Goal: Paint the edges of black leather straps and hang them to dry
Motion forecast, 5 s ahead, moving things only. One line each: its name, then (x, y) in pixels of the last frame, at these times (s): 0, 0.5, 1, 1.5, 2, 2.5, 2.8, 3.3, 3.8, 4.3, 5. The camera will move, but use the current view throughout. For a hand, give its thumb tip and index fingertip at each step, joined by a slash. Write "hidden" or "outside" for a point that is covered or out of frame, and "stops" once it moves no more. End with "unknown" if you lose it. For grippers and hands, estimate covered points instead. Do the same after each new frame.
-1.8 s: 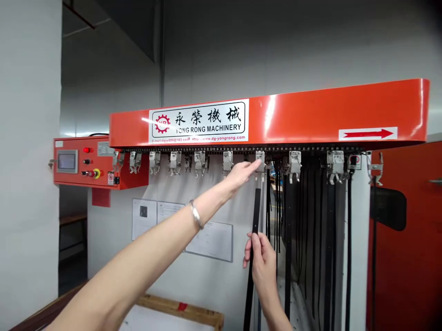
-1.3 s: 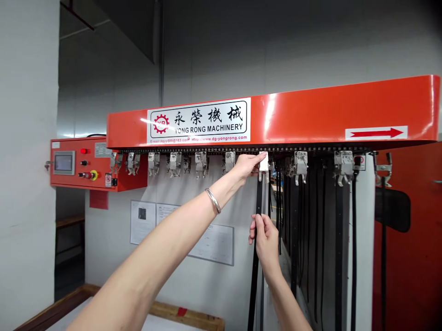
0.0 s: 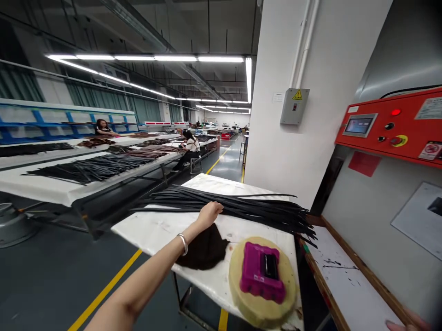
black leather strap: hidden (217, 210) (271, 200) (290, 226) (280, 255) (289, 265) (289, 267) (290, 267) (284, 256) (292, 242) (281, 244)
left hand: (223, 211)/(225, 212) (215, 202)/(217, 204) (226, 191)/(223, 196) (280, 228)/(274, 229) (268, 252)/(263, 253) (257, 255)/(254, 258) (257, 257)/(253, 262) (271, 262)/(269, 266) (275, 264)/(273, 266) (276, 248)/(274, 248) (264, 245)/(267, 245)

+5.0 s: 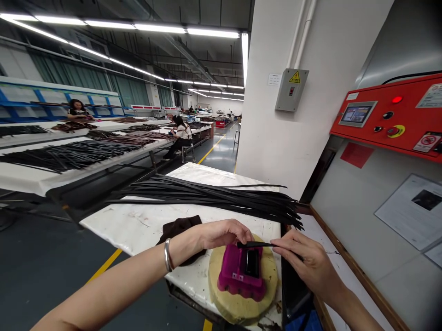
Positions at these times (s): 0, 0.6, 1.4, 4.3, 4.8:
black leather strap: (265, 245) (270, 260) (269, 268) hidden hidden
left hand: (246, 246)/(250, 246) (210, 214)/(208, 222) (189, 236)/(192, 241) unknown
right hand: (279, 250)/(270, 245) (271, 262)/(265, 265) (268, 268)/(262, 270) unknown

